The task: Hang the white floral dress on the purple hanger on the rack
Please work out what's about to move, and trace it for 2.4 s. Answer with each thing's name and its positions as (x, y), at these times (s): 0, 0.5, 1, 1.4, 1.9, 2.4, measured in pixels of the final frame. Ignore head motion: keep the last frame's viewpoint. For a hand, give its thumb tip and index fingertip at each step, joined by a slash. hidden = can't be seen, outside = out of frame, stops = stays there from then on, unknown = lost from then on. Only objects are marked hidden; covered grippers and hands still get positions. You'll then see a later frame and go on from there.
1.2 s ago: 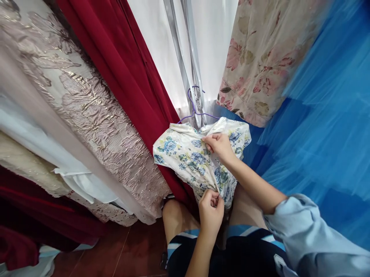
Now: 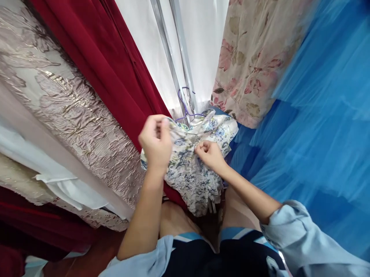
white floral dress: (194, 162) (208, 166) (210, 193) (218, 185) (182, 176) (186, 176)
left hand: (167, 123)/(170, 123) (170, 155)/(172, 157) (210, 167)/(211, 157) (187, 203)/(190, 201) (134, 153)/(141, 150) (156, 132)/(161, 130)
right hand: (198, 150)/(200, 154) (207, 183)/(208, 185) (206, 172)/(204, 174) (227, 159)/(222, 152) (210, 149)/(207, 142) (208, 148)/(211, 153)

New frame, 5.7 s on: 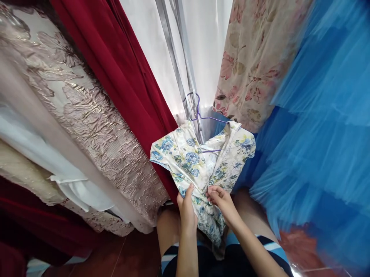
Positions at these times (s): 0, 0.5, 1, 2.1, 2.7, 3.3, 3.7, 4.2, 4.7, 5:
white floral dress: (202, 171) (202, 170) (202, 170) (207, 167) (207, 164) (205, 162) (207, 161) stops
left hand: (191, 184)/(182, 178) (196, 186)/(189, 182) (191, 185)/(187, 180) (213, 195)/(214, 196) (213, 196)/(214, 198) (215, 195)/(216, 196) (214, 194)/(214, 194) (205, 135)/(206, 135) (181, 118)/(182, 121) (155, 141)/(153, 149)
right hand: (207, 189)/(207, 190) (210, 187)/(211, 191) (212, 190)/(214, 193) (215, 193)/(215, 197) (211, 170)/(211, 172) (204, 133)/(209, 141) (203, 133)/(203, 138) (209, 137)/(208, 139) (212, 147)/(212, 152) (217, 166)/(217, 170)

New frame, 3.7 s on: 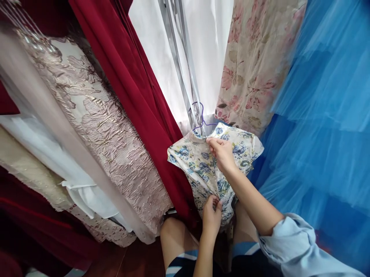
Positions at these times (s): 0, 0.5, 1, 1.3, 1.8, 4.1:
white floral dress: (212, 168) (212, 169) (212, 166) (213, 167) (226, 165) (218, 189)
left hand: (220, 201)/(220, 202) (210, 142)/(211, 142) (188, 127)/(188, 130) (162, 149)/(160, 156) (213, 163)/(212, 164) (181, 183)/(180, 185)
right hand: (208, 141)/(208, 145) (214, 144)/(212, 146) (216, 153)/(216, 158) (222, 172)/(222, 177) (229, 190)/(228, 182) (254, 154)/(250, 152)

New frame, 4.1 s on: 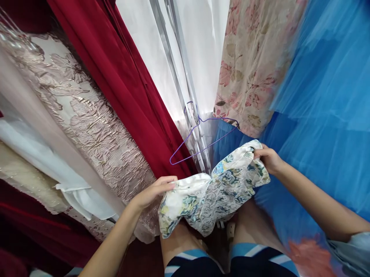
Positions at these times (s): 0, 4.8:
white floral dress: (214, 192) (201, 176)
right hand: (253, 155)/(248, 153) (151, 174)/(141, 167)

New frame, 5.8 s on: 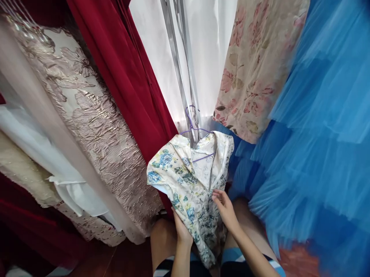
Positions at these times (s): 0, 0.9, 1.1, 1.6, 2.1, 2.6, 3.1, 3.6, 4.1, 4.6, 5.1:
white floral dress: (195, 185) (194, 179) (194, 178) (194, 176) (194, 178) (194, 175) (191, 172) (191, 175) (207, 208) (215, 215) (202, 195)
right hand: (214, 196)/(215, 192) (204, 211)/(206, 216) (203, 210)/(205, 218) (198, 164)/(202, 171) (194, 146)/(198, 153) (192, 151)/(196, 156) (193, 164)/(200, 169) (198, 191)/(199, 194) (195, 197)/(190, 187) (234, 201)/(226, 195) (220, 159)/(213, 149)

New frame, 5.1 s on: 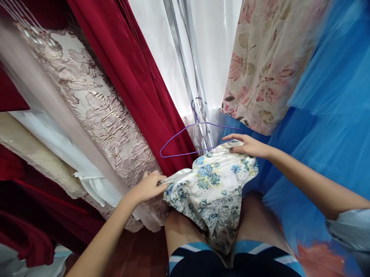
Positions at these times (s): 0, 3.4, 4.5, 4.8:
white floral dress: (213, 189) (209, 177) (213, 174) (213, 175)
right hand: (230, 152)/(223, 142) (220, 184)/(221, 177) (227, 193)/(230, 202) (225, 196)/(227, 202)

